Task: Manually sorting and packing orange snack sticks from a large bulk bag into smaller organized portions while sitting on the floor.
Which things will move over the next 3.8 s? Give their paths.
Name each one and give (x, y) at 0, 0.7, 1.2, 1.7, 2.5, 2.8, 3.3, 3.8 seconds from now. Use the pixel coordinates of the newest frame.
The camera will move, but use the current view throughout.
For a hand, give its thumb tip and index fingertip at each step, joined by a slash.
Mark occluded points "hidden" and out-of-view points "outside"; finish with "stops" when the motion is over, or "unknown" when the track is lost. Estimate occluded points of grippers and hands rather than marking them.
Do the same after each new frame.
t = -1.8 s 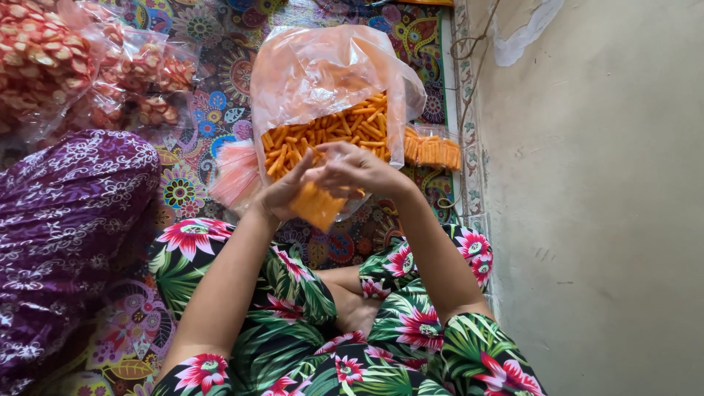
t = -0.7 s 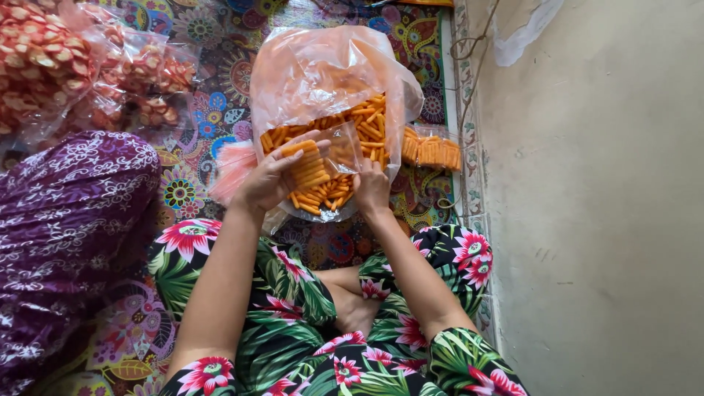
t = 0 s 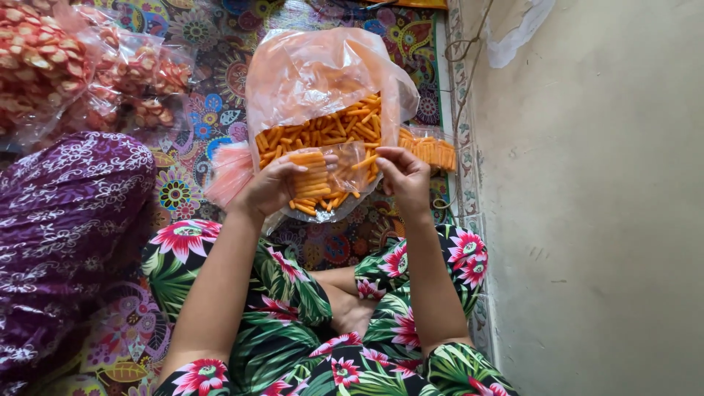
small clear zip bag of orange sticks: (322, 171) (328, 176) (328, 177) (320, 159) (318, 157) (322, 160) (329, 170) (332, 175)
orange snack stick: (364, 163) (335, 173) hidden hidden hidden hidden hidden hidden
orange snack stick: hidden hidden hidden (368, 145) (358, 155) (374, 156) (340, 170) hidden
left hand: (310, 165)/(326, 146) (321, 178)/(331, 152) (318, 176)/(329, 155) (302, 160)/(308, 145) (302, 152)/(309, 142) (303, 156)/(310, 145) (317, 164)/(324, 157) (326, 177)/(333, 165)
right hand: (378, 160)/(379, 151) (340, 177)/(346, 172) (341, 179)/(341, 170) (374, 149)/(367, 143) (369, 162)/(369, 158) (389, 162)/(387, 157) (354, 171)/(353, 165) (335, 178)/(357, 187)

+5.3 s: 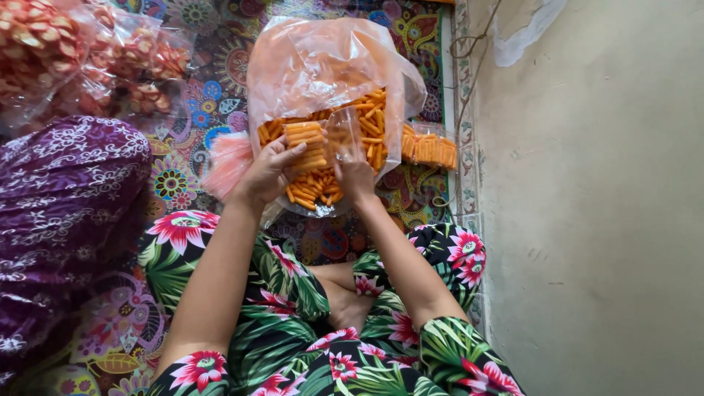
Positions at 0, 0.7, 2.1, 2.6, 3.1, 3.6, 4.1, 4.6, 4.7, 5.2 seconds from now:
small clear zip bag of orange sticks: (317, 143) (323, 148) (335, 159) (331, 156) (320, 144) (320, 143) (326, 146) (330, 150) (330, 152) (335, 156)
orange snack stick: hidden (385, 132) (345, 172) hidden hidden hidden hidden hidden hidden hidden
orange snack stick: hidden hidden hidden hidden hidden hidden (384, 136) (354, 150) (349, 154) (342, 164)
left hand: (305, 146)/(309, 130) (309, 149)/(314, 133) (329, 166)/(334, 146) (323, 162)/(327, 145) (312, 154)/(313, 136) (311, 151)/(311, 131) (316, 153)/(319, 132) (319, 158)/(323, 137) (319, 158)/(324, 137) (323, 161)/(328, 143)
right hand: (327, 156)/(335, 162) (400, 136)/(402, 135) (347, 162)/(351, 159) (365, 165)/(342, 158) (380, 146)/(369, 136) (357, 177)/(353, 171) (403, 135)/(404, 130) (368, 150)/(370, 142) (365, 154)/(367, 145) (355, 165)/(356, 154)

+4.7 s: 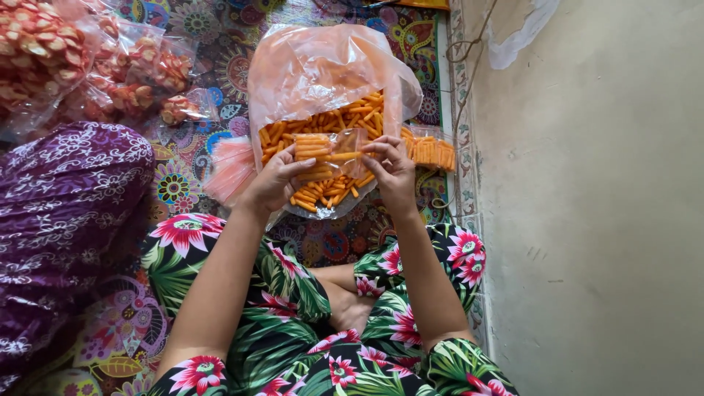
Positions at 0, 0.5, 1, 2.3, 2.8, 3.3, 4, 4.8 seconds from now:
small clear zip bag of orange sticks: (326, 154) (330, 159) (331, 160) (325, 143) (320, 141) (321, 144) (329, 153) (330, 159)
orange snack stick: hidden hidden hidden hidden hidden (375, 158) (355, 162) (341, 172)
left hand: (315, 161)/(320, 140) (319, 163)/(324, 146) (321, 167)/(325, 146) (318, 157)/(320, 141) (315, 161)/(313, 137) (315, 163)/(315, 138) (319, 173)/(320, 146) (322, 176)/(324, 149)
right hand: (360, 156)/(361, 147) (350, 166)/(351, 156) (342, 171)/(343, 169) (372, 147)/(367, 133) (363, 167)/(355, 149) (372, 151)/(374, 146) (371, 158)/(369, 152) (354, 177)/(356, 173)

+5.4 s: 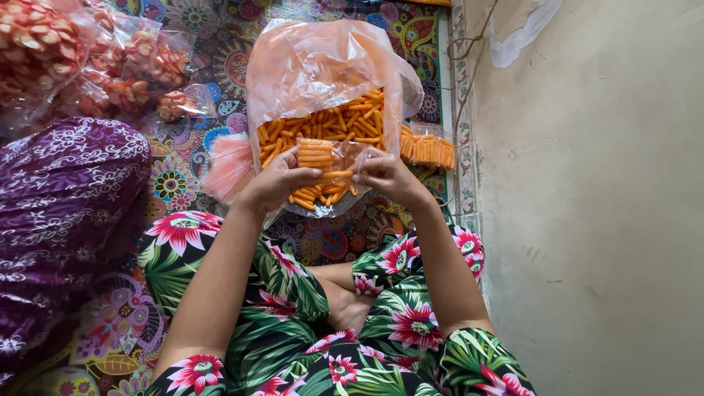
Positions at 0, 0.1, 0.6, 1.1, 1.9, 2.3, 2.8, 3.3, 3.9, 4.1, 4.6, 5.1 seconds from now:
small clear zip bag of orange sticks: (329, 162) (329, 161) (330, 164) (331, 167) (332, 158) (328, 157) (309, 133) (313, 134) (312, 140) (314, 141) (318, 143) (326, 151)
orange snack stick: hidden hidden hidden hidden hidden hidden hidden hidden (374, 134) (370, 140) (381, 140) (355, 140)
left hand: (319, 176)/(320, 148) (319, 176)/(321, 148) (322, 179)/(323, 150) (321, 174)/(328, 148) (326, 177)/(327, 145) (324, 177)/(323, 147) (306, 153)/(302, 123) (314, 156)/(309, 122) (308, 157)/(304, 126) (309, 159)/(307, 127) (311, 161)/(310, 131) (320, 168)/(321, 138)
right hand: (347, 179)/(355, 185) (345, 180)/(356, 188) (350, 187)/(354, 193) (344, 186)/(352, 187) (348, 176)/(352, 169) (354, 161)/(337, 158) (357, 151)/(353, 140) (323, 135)/(347, 108) (375, 150)/(379, 132) (375, 157)/(378, 146) (394, 152)/(392, 143) (363, 149)/(368, 143)

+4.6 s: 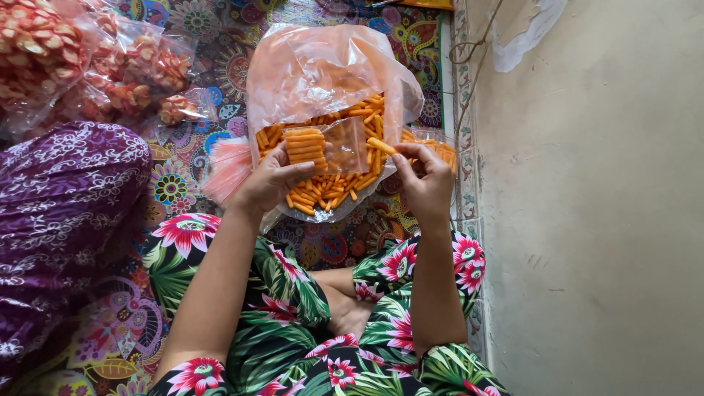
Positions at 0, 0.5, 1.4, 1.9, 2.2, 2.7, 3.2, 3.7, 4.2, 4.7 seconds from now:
small clear zip bag of orange sticks: (319, 148) (327, 156) (314, 139) (316, 141) (318, 143) (327, 151) (325, 148) (309, 136) (313, 143) (320, 142)
orange snack stick: (382, 146) (356, 146) (322, 142) (325, 144) (326, 146) (334, 153) (333, 150) (315, 135) (323, 145) (326, 146)
orange snack stick: hidden hidden hidden hidden (384, 127) (357, 137) (340, 145) (322, 133) (330, 142) (333, 144)
left hand: (312, 166)/(311, 136) (321, 173)/(322, 144) (307, 159)/(303, 128) (311, 161)/(307, 132) (311, 163)/(308, 133) (319, 168)/(319, 141) (318, 165)/(317, 137) (303, 154)/(299, 124) (308, 161)/(305, 131) (311, 163)/(308, 134)
right hand: (395, 158)/(393, 150) (364, 155)/(369, 149) (383, 135)/(377, 132) (372, 159)/(373, 151) (394, 140)/(390, 131) (370, 145)/(371, 139) (366, 142)/(349, 146) (359, 142)/(356, 135) (334, 147)/(339, 137) (389, 152)/(392, 142)

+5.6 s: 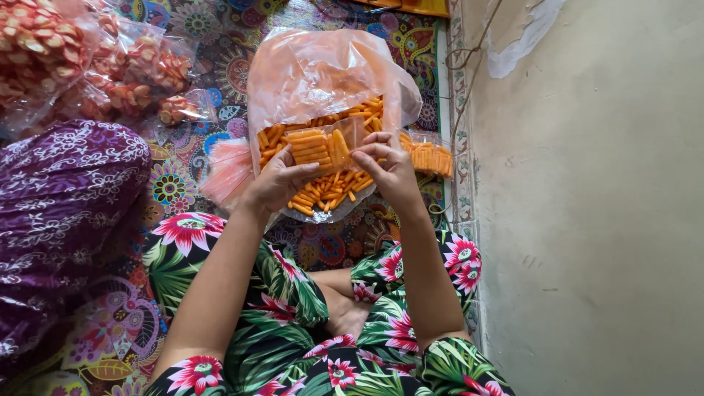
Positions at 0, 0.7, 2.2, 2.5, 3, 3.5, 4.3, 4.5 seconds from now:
small clear zip bag of orange sticks: (323, 150) (324, 149) (317, 142) (322, 148) (322, 146) (323, 147) (329, 182) (332, 190)
orange snack stick: hidden hidden (376, 131) (362, 143) (343, 142) (336, 154) hidden hidden
left hand: (317, 167)/(315, 138) (318, 167)/(315, 136) (310, 162)/(306, 130) (312, 167)/(310, 135) (316, 164)/(314, 135) (318, 165)/(315, 135) (328, 191)/(330, 144) (333, 202)/(339, 176)
right hand: (356, 153)/(352, 150) (352, 147)/(340, 146) (385, 143)/(386, 133) (373, 149)/(373, 141) (365, 135)/(354, 145) (350, 151)/(347, 157) (352, 168)/(354, 180) (348, 181)/(354, 191)

